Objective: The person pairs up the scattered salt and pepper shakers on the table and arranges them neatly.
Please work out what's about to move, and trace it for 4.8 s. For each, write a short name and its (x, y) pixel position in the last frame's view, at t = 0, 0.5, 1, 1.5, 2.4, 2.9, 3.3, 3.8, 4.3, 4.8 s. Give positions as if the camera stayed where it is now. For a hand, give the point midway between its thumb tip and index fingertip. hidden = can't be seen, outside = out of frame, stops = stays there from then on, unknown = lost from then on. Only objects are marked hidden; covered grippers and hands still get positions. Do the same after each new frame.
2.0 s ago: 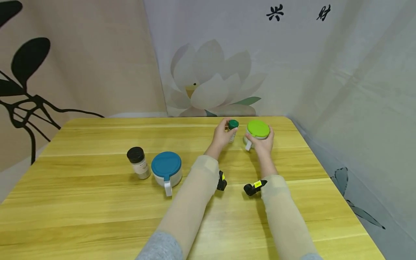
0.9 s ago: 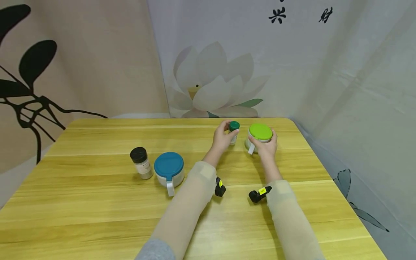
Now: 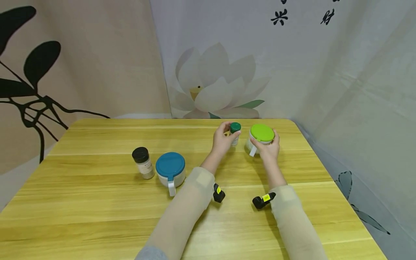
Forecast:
small shaker with dark green cap: (235, 134) (234, 135) (234, 138) (232, 140) (228, 145) (227, 147) (225, 149) (222, 151) (220, 153) (219, 155)
seasoning jar with lime green lid: (261, 139) (262, 140) (262, 143) (262, 146) (257, 149) (255, 152) (254, 154) (251, 157) (248, 159) (245, 162)
left hand: (233, 126) (233, 127) (233, 130) (232, 132) (228, 137) (226, 140) (224, 141) (222, 143) (220, 145) (218, 147)
right hand: (258, 133) (259, 135) (260, 137) (260, 140) (255, 144) (253, 148) (252, 150) (250, 153) (247, 155) (244, 158)

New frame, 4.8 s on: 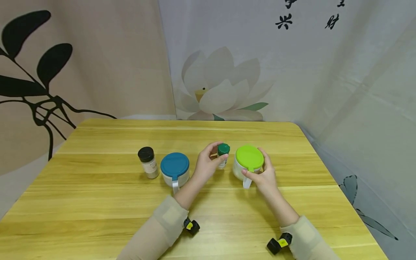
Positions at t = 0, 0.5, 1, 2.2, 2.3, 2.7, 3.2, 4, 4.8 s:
seasoning jar with lime green lid: (248, 163) (246, 165) (244, 168) stops
right hand: (247, 159) (244, 161) (243, 163) stops

